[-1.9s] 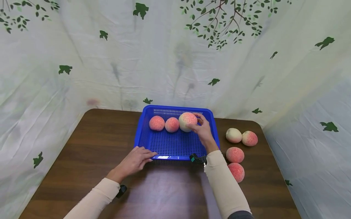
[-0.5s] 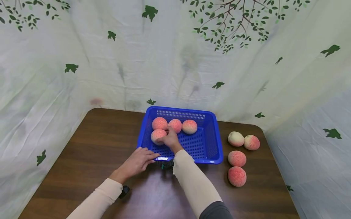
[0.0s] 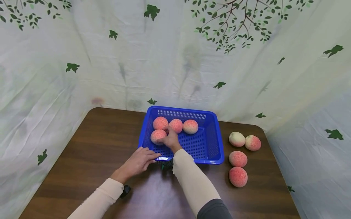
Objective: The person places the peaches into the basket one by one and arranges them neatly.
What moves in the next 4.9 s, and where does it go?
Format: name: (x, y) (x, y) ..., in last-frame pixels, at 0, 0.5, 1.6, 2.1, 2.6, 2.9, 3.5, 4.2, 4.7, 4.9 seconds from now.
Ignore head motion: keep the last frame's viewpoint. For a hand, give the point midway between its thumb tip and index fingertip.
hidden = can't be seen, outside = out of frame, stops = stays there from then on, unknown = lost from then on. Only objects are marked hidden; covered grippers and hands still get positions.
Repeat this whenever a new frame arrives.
pink peach: (238, 159) (238, 159) (238, 159) (238, 159) (238, 159) (240, 158) (242, 156) (249, 147) (240, 136) (233, 132)
right hand: (155, 135) (156, 135) (214, 124) (235, 138) (234, 150) (232, 154) (235, 152) (245, 140) (234, 130) (228, 127)

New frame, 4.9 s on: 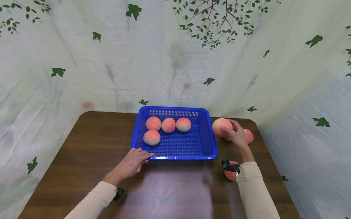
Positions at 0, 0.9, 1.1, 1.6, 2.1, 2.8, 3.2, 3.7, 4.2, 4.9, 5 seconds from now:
pink peach: (222, 127) (193, 123) (188, 124) (176, 128) (170, 133) (168, 137) stops
right hand: (219, 123) (189, 120) (184, 121) (171, 125) (165, 130) (163, 135) (162, 134) (172, 130) (202, 125) (225, 136) (227, 142)

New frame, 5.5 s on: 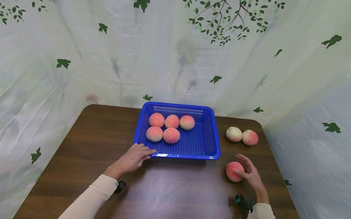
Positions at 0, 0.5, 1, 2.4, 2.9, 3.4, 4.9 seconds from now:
deep pink peach: (235, 172) (235, 171) (236, 169) (230, 136) (220, 128) (208, 124) (188, 135)
right hand: (232, 162) (228, 168) (231, 165) (227, 132) (216, 123) (203, 120) (184, 130)

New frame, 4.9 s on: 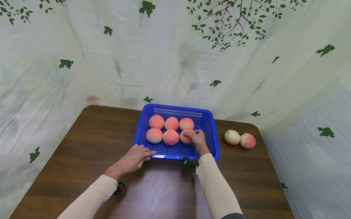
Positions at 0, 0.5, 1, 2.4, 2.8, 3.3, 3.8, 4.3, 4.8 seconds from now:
right hand: (184, 132) (183, 134) (182, 134) (203, 124) (227, 123) (247, 130) (243, 137) (243, 140) (250, 140)

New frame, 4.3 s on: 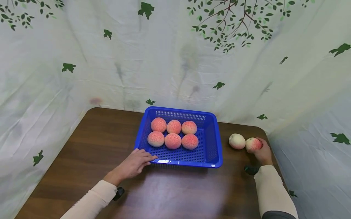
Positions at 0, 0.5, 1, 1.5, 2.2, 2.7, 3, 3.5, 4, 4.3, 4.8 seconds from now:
cream peach with red blush: (254, 145) (259, 146) (262, 144) (257, 141) (233, 136) (206, 134) (193, 135) (176, 141) (164, 147) (161, 148) (160, 149)
right hand: (248, 144) (256, 145) (258, 141) (254, 138) (228, 134) (203, 133) (190, 133) (171, 138) (158, 145) (156, 147) (154, 149)

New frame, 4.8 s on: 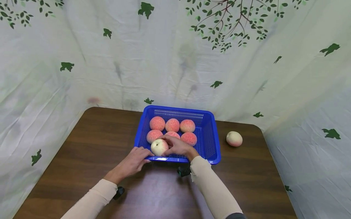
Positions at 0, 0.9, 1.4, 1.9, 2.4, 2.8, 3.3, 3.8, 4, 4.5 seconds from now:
right hand: (154, 147) (152, 147) (153, 149) (165, 139) (194, 127) (220, 125) (233, 133) (228, 137) (229, 136) (235, 134)

